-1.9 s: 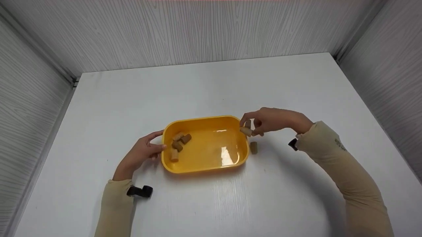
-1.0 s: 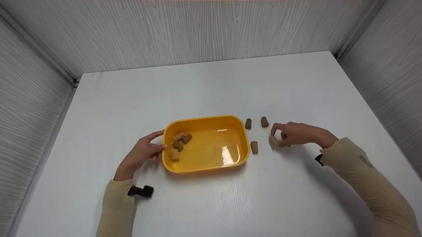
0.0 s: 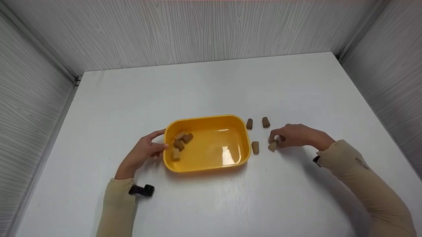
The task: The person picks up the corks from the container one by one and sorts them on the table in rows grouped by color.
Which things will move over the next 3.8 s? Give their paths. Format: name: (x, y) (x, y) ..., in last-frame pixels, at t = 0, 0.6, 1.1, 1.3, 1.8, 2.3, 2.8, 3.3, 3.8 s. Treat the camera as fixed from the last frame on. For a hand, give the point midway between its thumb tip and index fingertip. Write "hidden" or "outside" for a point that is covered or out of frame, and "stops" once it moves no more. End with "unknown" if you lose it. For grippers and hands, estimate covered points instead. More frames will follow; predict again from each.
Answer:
right hand: (272, 142) (272, 141) (272, 140) (272, 140) (270, 144) (269, 140) (252, 126) (217, 116) (190, 116)

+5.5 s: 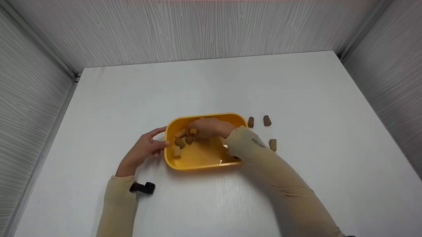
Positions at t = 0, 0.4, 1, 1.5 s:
dark brown cork: (189, 140) (191, 147) (188, 148) (186, 149)
right hand: (189, 134) (187, 142) (188, 144) (185, 146)

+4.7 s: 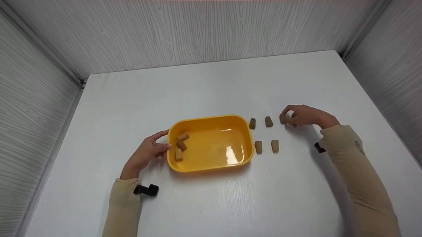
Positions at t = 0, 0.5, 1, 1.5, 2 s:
right hand: (280, 115) (279, 109) (248, 107) (212, 112) (185, 118)

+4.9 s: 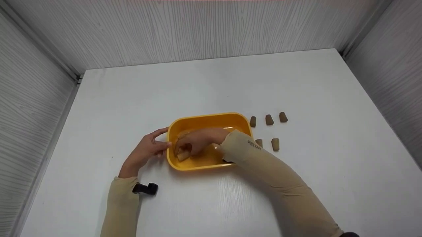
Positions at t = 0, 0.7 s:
light tan cork: (183, 155) (182, 136)
right hand: (179, 153) (181, 133)

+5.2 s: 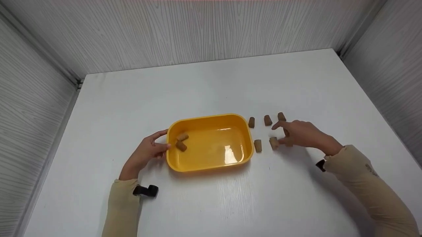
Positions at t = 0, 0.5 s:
right hand: (272, 134) (244, 118)

